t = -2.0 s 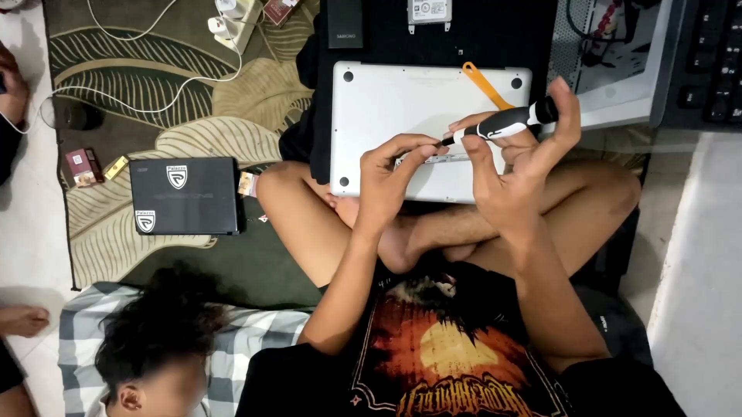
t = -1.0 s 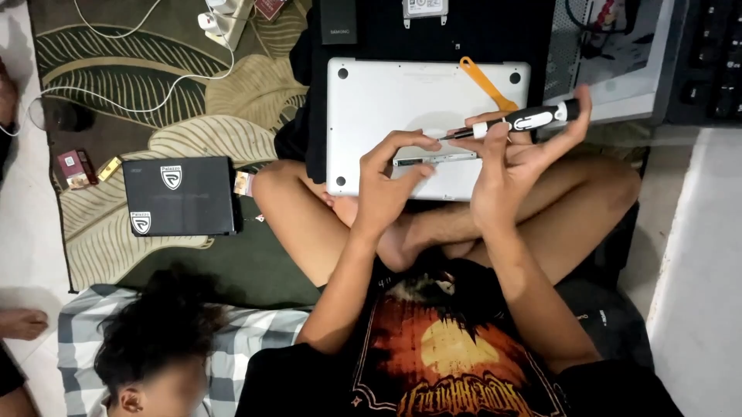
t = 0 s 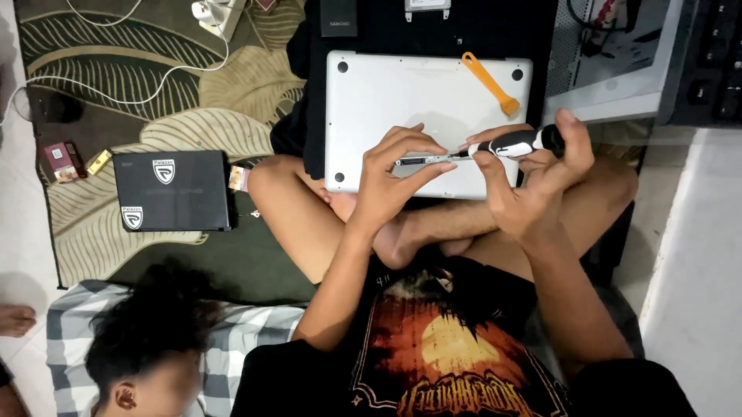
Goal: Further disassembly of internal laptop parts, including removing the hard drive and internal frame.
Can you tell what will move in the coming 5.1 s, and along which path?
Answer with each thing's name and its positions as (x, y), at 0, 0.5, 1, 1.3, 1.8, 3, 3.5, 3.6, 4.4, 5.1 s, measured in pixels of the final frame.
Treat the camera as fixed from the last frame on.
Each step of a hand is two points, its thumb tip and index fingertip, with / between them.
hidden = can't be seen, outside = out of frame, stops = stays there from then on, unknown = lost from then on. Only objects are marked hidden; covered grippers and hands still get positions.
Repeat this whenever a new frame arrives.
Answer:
black and white screwdriver: (512, 144) (480, 152) (472, 160) (473, 157) (480, 152) (488, 158) (484, 162) (479, 165) (525, 100) (495, 6)
silver optical drive: (441, 159) (438, 159) (437, 159) (438, 158) (438, 157) (438, 161) (438, 159) (438, 159) (441, 149) (413, 130)
left hand: (450, 172)/(443, 155) (448, 165)/(443, 152) (445, 163)/(443, 151) (445, 164)/(442, 153) (447, 162)/(441, 152) (446, 167)/(440, 157) (446, 165)/(441, 153) (445, 165)/(442, 154) (441, 160)/(439, 145) (386, 126)/(398, 136)
right hand: (481, 150)/(557, 116) (459, 159)/(515, 119) (454, 167)/(489, 129) (454, 166)/(491, 127) (462, 168)/(465, 140) (461, 161)/(490, 129) (468, 166)/(489, 137) (467, 163)/(483, 141) (487, 115)/(482, 117) (510, 28)/(514, 23)

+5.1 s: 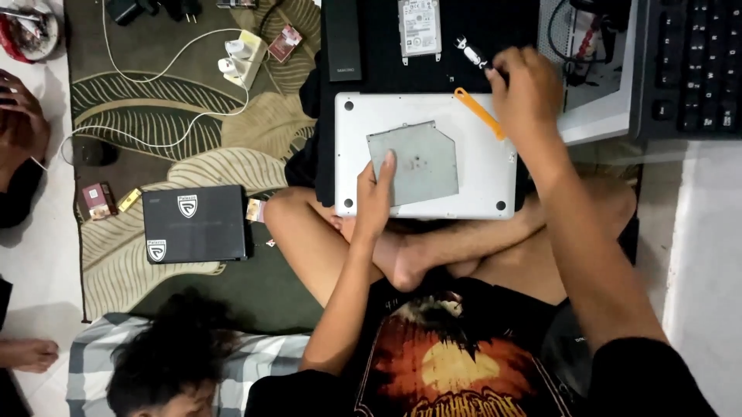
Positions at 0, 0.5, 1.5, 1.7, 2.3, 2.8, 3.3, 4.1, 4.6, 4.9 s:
silver optical drive: (414, 163) (419, 165) (425, 198) (423, 182) (410, 174) (411, 176) (409, 209) (436, 225) (414, 196) (425, 193)
small orange brush: (480, 114) (491, 119) (491, 193) (435, 242) (461, 240) (523, 204) (522, 182) (470, 191) (496, 190) (484, 209)
left hand: (389, 160)/(401, 169) (424, 170)/(412, 173) (419, 203)/(405, 172) (369, 163)/(387, 160) (375, 176)/(378, 163) (379, 182)/(377, 168) (383, 189)/(380, 176) (446, 230)/(434, 200) (416, 209)/(412, 201) (421, 209)/(423, 193)
right hand: (497, 73)/(500, 69) (489, 131)/(496, 141) (455, 162)/(452, 169) (410, 219)/(410, 230) (435, 217)/(427, 228) (483, 173)/(484, 178) (476, 183)/(482, 182) (426, 195)/(434, 193) (455, 168)/(458, 164) (444, 183)/(441, 187)

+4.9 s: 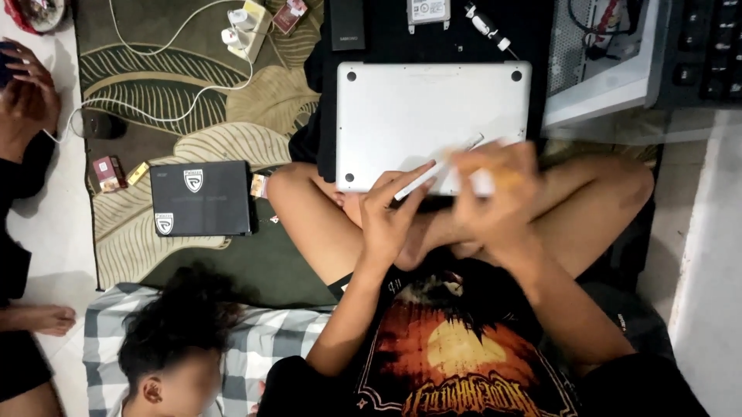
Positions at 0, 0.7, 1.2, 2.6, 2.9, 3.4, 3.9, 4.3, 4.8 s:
silver optical drive: (434, 169) (441, 176) (422, 199) (431, 208) (417, 189) (414, 166) (407, 176) (394, 170) (404, 193)
small orange brush: (489, 171) (539, 153) (495, 178) (462, 177) (479, 164) (416, 223) (499, 167) (476, 188) (468, 197)
left hand: (430, 186)/(432, 169) (425, 191)/(442, 193) (356, 172)/(415, 165) (397, 162)/(440, 181) (366, 136)/(400, 161) (385, 143)/(386, 152) (344, 162)/(388, 152) (346, 157)/(389, 144) (381, 165)/(411, 149)
right hand: (454, 158)/(451, 162) (522, 158)/(496, 169) (457, 199)/(484, 196) (441, 176)/(441, 185) (461, 158)/(457, 165) (398, 216)/(387, 215) (478, 163)/(473, 171) (469, 179)/(466, 184) (436, 186)/(430, 187)

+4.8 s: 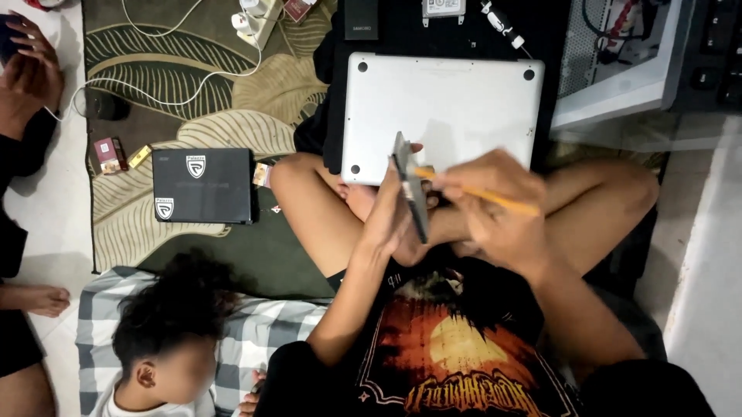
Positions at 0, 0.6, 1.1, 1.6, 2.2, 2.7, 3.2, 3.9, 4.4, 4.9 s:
silver optical drive: (409, 188) (394, 179) (406, 183) (405, 184) (405, 182) (408, 180) (417, 191) (399, 168) (380, 43) outside
small orange brush: (478, 192) (498, 187) (481, 178) (481, 177) (482, 178) (479, 174) (485, 158) (469, 245) (578, 205) (560, 194)
left hand: (389, 159)/(418, 144) (374, 153)/(384, 154) (399, 161)/(387, 148) (399, 161)/(385, 148) (400, 160)/(385, 148) (399, 160)/(383, 149) (403, 162)/(407, 163) (373, 151)/(381, 155) (344, 81)/(351, 66) outside
right hand: (446, 181)/(439, 181) (472, 192)/(461, 208) (433, 189)/(425, 179) (433, 190)/(427, 180) (435, 190)/(428, 177) (434, 188)/(427, 175) (452, 159)/(438, 149) (432, 238)/(433, 244) (571, 202)/(570, 180) (552, 195)/(555, 172)

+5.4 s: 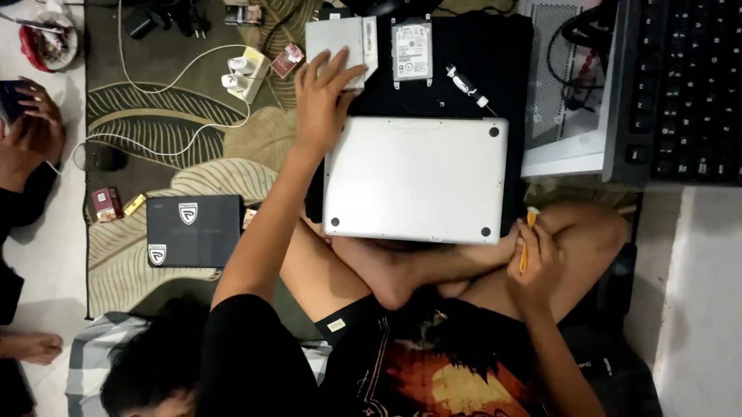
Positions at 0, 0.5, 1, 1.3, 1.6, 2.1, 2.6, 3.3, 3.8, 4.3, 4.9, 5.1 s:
hard drive in metal bracket: (412, 51) (412, 51) (412, 51) (412, 51) (412, 51) (408, 56) (408, 49) (441, 229) (446, 258) (452, 201) (420, 48) (418, 56)
left hand: (356, 93)/(363, 67) (390, 100)/(391, 88) (399, 101)/(401, 99) (386, 19)/(382, 10) (414, 71)/outside (407, 90)/(408, 24) (411, 80)/(401, 19) (370, 200)/(424, 185) (389, 219)/(439, 210) (444, 199)/(449, 185) (427, 73)/(400, 28) (423, 86)/(406, 31)
right hand: (520, 241)/(520, 220) (519, 239)/(518, 220) (518, 239)/(517, 221) (519, 240)/(519, 222) (518, 238)/(518, 221) (518, 236)/(518, 218) (517, 236)/(518, 219) (521, 238)/(520, 219) (505, 253)/(519, 216) (519, 236)/(519, 216) stops

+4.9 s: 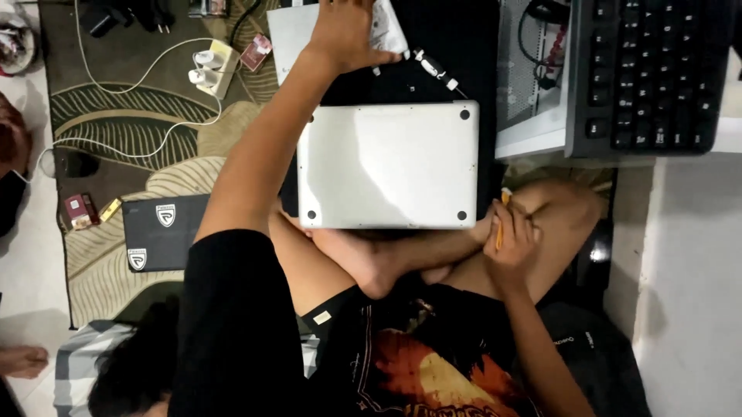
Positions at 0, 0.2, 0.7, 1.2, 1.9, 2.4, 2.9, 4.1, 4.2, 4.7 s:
small orange brush: (501, 220) (500, 220) (522, 230) (331, 155) (463, 104) (482, 201) hidden (330, 112) (377, 103) (399, 239)
hard drive in metal bracket: (387, 28) (386, 36) (366, 54) stops
left hand: (397, 55)/(365, 6) (394, 68)/(372, 10) (327, 120)/(324, 112) (273, 201)/(272, 177) (308, 177)/(300, 152) (301, 171)/(298, 147) (304, 171)/(302, 147) (303, 174)/(302, 150) stops
right hand: (495, 217)/(496, 200) (495, 218)/(495, 200) (509, 225)/(506, 219) (328, 167)/(324, 172) (442, 109)/(452, 104) (463, 204)/(471, 198) (501, 225)/(503, 217) (332, 116)/(327, 118) (378, 110)/(370, 111) (398, 241)/(398, 242)

